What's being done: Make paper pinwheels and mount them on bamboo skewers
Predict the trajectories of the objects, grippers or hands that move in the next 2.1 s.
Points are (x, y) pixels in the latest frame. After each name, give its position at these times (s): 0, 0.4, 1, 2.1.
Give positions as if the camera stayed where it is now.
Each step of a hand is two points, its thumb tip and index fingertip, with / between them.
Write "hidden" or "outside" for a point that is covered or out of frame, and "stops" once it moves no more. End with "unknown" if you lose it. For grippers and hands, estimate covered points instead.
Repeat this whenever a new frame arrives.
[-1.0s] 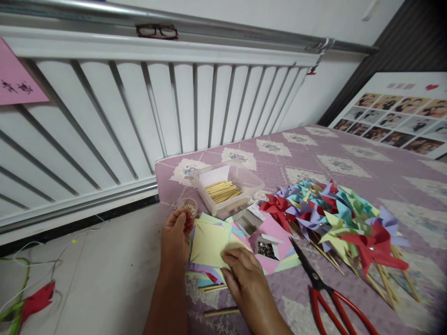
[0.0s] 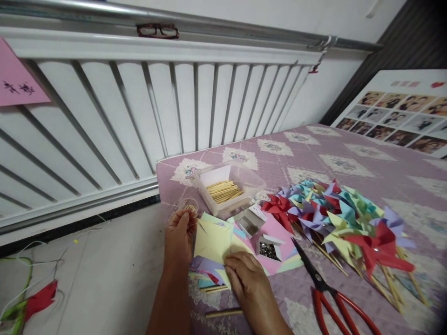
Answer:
pale yellow paper square with corner slits: (213, 240) (238, 254) (263, 242) (260, 232)
left hand: (191, 211)/(189, 212) (191, 211)/(191, 213) (254, 236)/(260, 237) (255, 232)/(250, 224)
right hand: (228, 265)/(222, 264) (255, 255)/(250, 262) (287, 277)/(275, 268) (330, 308)/(326, 289)

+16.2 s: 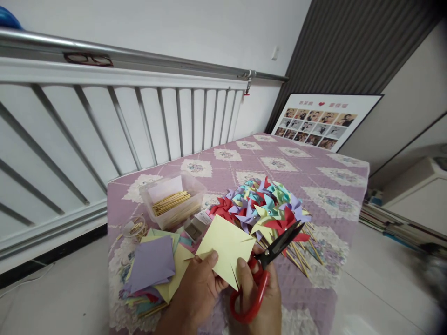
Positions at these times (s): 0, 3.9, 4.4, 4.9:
pale yellow paper square with corner slits: (226, 248) (198, 230) (193, 228) (226, 269)
left hand: (218, 249)/(226, 244) (195, 229)/(200, 229) (189, 228)/(190, 223) (216, 257)/(211, 265)

